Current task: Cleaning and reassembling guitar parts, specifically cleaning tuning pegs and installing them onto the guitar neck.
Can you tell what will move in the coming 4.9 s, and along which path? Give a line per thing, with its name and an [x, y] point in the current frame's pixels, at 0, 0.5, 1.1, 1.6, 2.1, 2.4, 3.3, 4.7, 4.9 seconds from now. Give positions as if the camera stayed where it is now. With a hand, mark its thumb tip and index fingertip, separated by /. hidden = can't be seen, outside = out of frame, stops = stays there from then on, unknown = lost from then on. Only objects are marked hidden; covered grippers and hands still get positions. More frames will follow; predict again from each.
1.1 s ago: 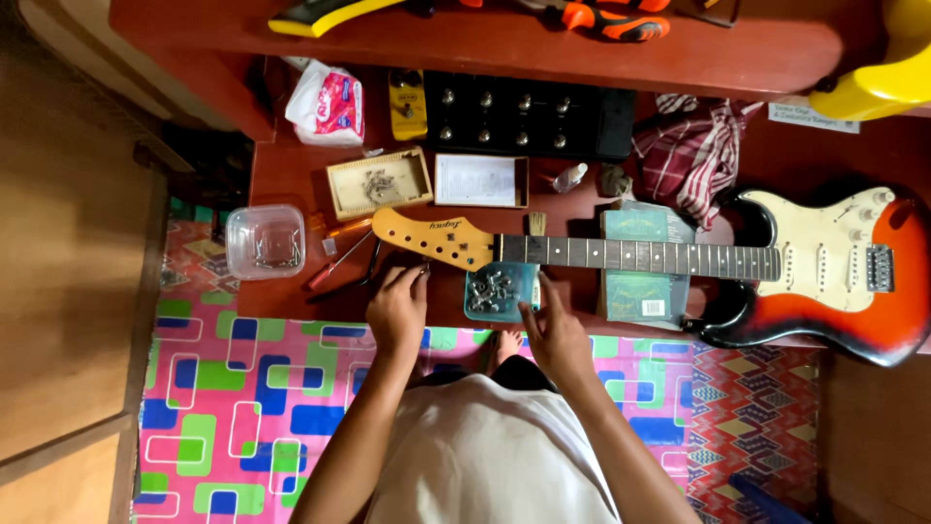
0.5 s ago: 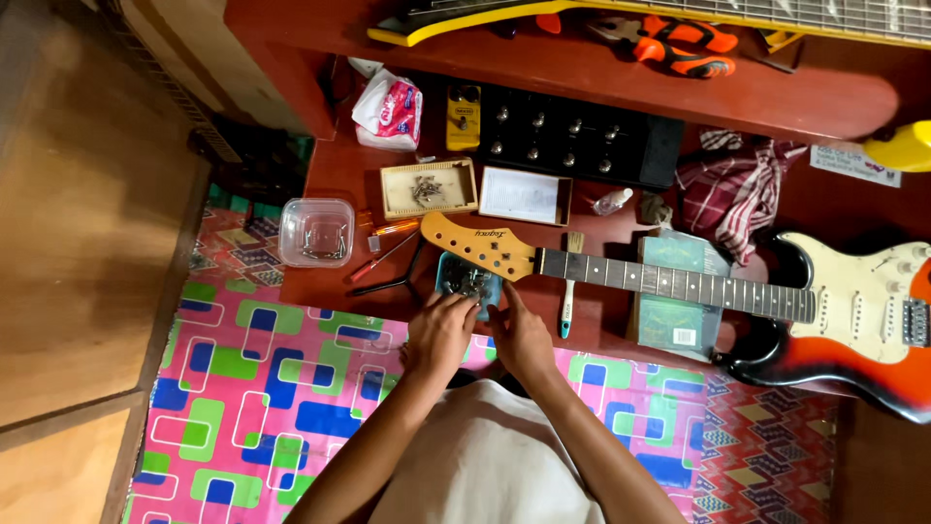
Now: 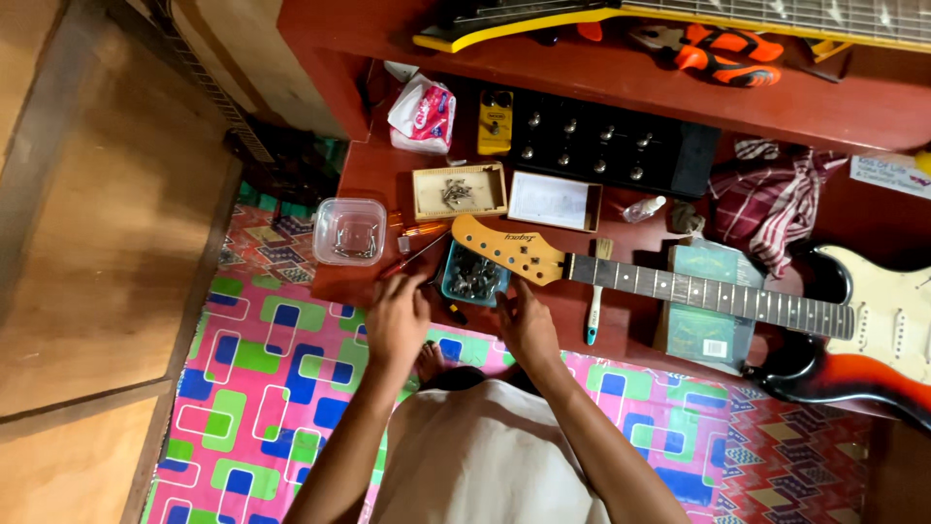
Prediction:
sunburst electric guitar: [836, 320] [836, 320] [836, 320] [836, 320] [836, 320] [836, 320] [870, 329] outside outside
red-handled screwdriver: [412, 258] [412, 258] [426, 251] [411, 255] [451, 345] [622, 368] [775, 302] [888, 367] [922, 364]
left hand: [417, 295]/[424, 283] [408, 288]/[407, 279] [408, 272]/[411, 258] [397, 292]/[397, 281] [456, 340]/[461, 331] [603, 354]/[626, 353] [772, 330]/[798, 289] [873, 370]/[905, 339] [908, 345]/[901, 340]
right hand: [491, 299]/[500, 286] [489, 291]/[501, 290] [494, 292]/[504, 288] [491, 293]/[498, 289] [538, 380]/[540, 365] [670, 398]/[670, 387] outside [893, 370]/[849, 314] outside/[925, 356]

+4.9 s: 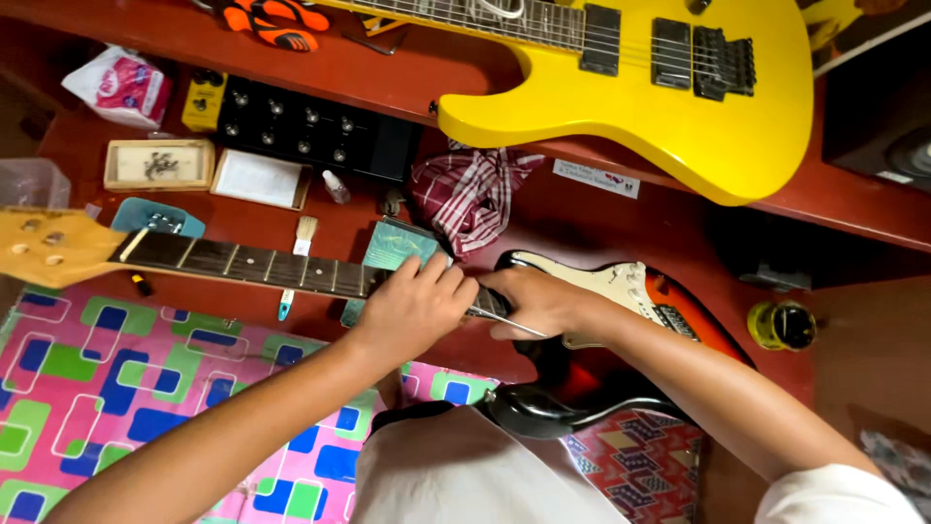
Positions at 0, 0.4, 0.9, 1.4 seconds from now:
sunburst electric guitar: [550, 320] [562, 336] [563, 300] [564, 302]
red-handled screwdriver: [498, 317] [504, 331] [471, 293] [443, 267]
left hand: [461, 294]/[455, 290] [473, 327]/[455, 314] [473, 317]/[440, 300] [460, 323]/[423, 273]
right hand: [493, 331]/[492, 309] [504, 341]/[496, 324] [553, 335]/[594, 270] [528, 314]/[574, 271]

